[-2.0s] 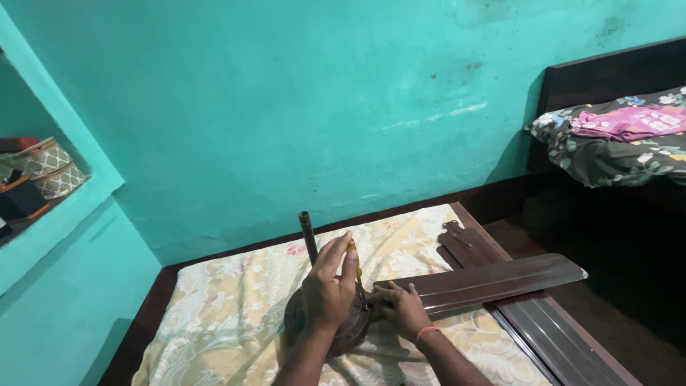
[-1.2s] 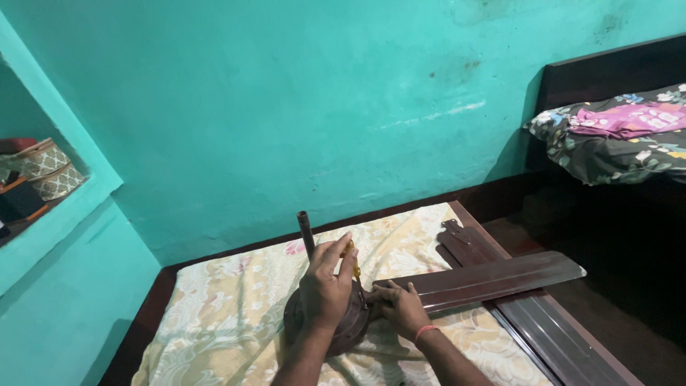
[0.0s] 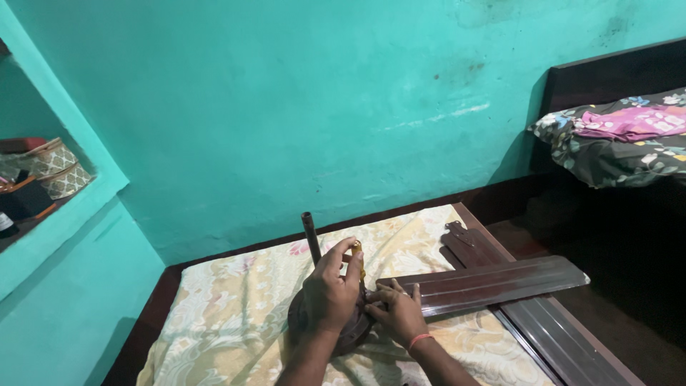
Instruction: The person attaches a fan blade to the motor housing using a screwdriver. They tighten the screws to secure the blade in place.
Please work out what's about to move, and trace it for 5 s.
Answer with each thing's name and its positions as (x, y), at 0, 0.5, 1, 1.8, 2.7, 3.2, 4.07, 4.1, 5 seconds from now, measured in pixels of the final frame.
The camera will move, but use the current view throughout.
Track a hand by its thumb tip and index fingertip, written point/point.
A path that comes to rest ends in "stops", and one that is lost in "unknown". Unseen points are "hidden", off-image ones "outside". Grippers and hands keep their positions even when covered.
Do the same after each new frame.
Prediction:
yellow-handled screwdriver: (361, 274) (358, 274) (371, 317) (379, 337) (329, 331) (326, 320) (353, 317) (354, 317) (346, 320)
brown fan blade: (482, 284) (482, 284) (482, 284) (482, 284) (482, 288) (482, 290) (547, 295) (547, 295) (537, 301)
left hand: (359, 251)/(352, 238) (356, 249)/(347, 236) (367, 287)/(360, 274) (371, 315)/(361, 300) (325, 294)/(317, 283) (331, 302)/(324, 289) (357, 321)/(349, 305) (358, 321)/(350, 306) (348, 327)/(340, 311)
right hand: (369, 310)/(367, 301) (365, 313)/(364, 301) (390, 372)/(390, 368) outside/(404, 385) (427, 333)/(412, 271) (449, 337)/(422, 272) (475, 273)/(508, 241) (476, 272)/(508, 242) (467, 282)/(490, 255)

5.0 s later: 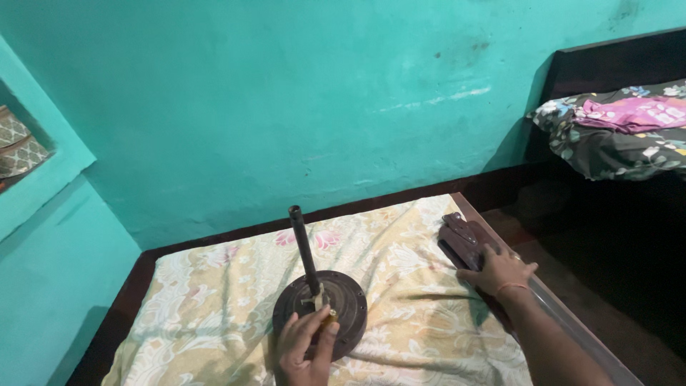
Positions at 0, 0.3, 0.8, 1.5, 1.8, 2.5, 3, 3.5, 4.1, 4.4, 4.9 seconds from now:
yellow-handled screwdriver: (331, 320) (302, 326) (236, 373) (289, 319) (298, 311) (324, 303) (330, 296) (336, 295) (339, 296) (340, 299) (340, 303)
left hand: (334, 327)/(326, 310) (305, 337)/(290, 314) (228, 360)/(215, 337) (275, 308)/(262, 284) (282, 301)/(269, 276) (316, 292)/(306, 266) (326, 284)/(318, 259) (330, 285)/(326, 261) (331, 287)/(332, 259) (333, 284)/(334, 261) (341, 289)/(335, 266)
right hand: (459, 277)/(484, 249) (404, 285)/(405, 274) (371, 316)/(372, 306) (359, 325)/(359, 297) (361, 327)/(358, 301) (369, 327)/(369, 300) (368, 328)/(367, 301) stops

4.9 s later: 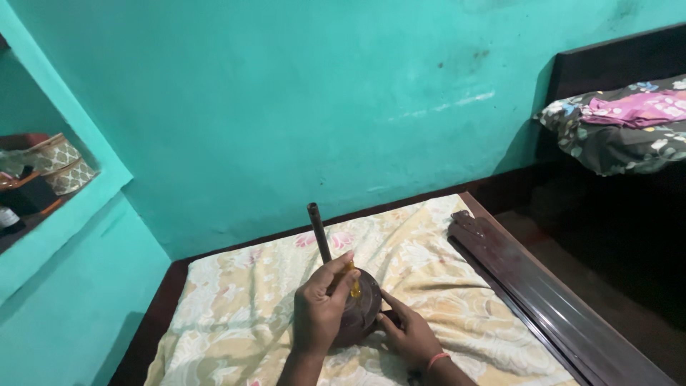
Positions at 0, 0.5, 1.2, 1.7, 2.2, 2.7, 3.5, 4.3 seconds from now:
left hand: (355, 274)/(349, 254) (351, 271)/(348, 253) (346, 268)/(342, 247) (344, 269)/(340, 246) (344, 266)/(345, 245) (344, 267)/(345, 250) (345, 269)/(344, 250) (339, 268)/(339, 251)
right hand: (378, 317)/(380, 291) (379, 317)/(372, 308) stops

